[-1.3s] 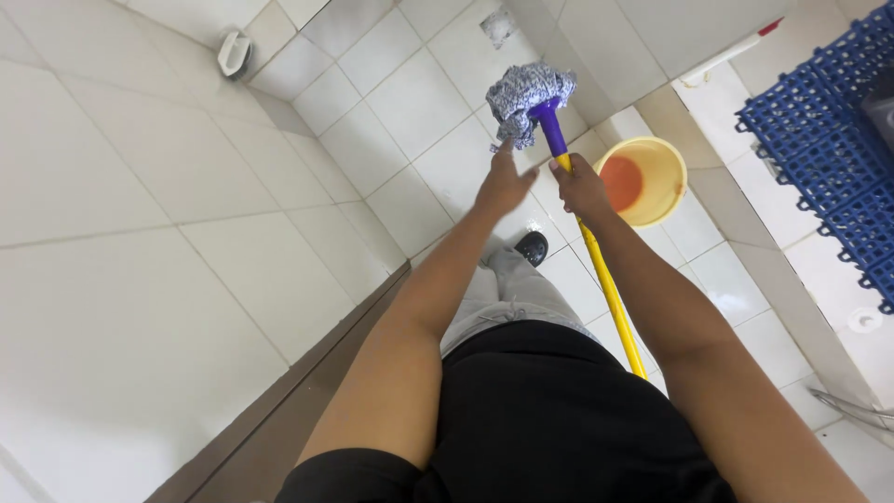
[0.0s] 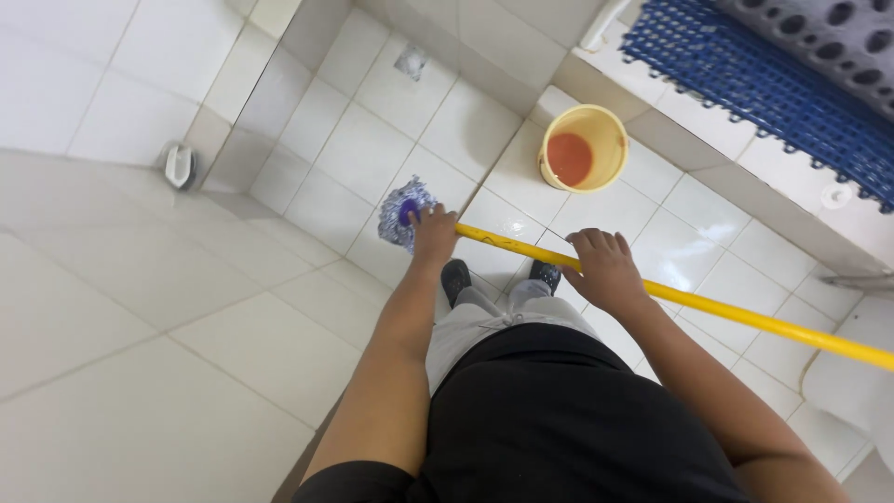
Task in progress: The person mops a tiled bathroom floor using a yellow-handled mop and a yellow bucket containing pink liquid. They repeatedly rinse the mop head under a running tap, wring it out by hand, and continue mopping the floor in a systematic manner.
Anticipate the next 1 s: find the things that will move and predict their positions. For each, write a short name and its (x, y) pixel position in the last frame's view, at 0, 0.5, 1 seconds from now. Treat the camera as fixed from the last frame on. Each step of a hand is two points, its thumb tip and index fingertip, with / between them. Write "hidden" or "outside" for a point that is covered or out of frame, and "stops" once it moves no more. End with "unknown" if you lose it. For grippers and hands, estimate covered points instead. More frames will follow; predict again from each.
yellow-handled mop: (538, 253) (567, 261) (587, 285)
right hand: (562, 272)/(570, 241) (699, 312)/(701, 313) (814, 372)/(807, 373)

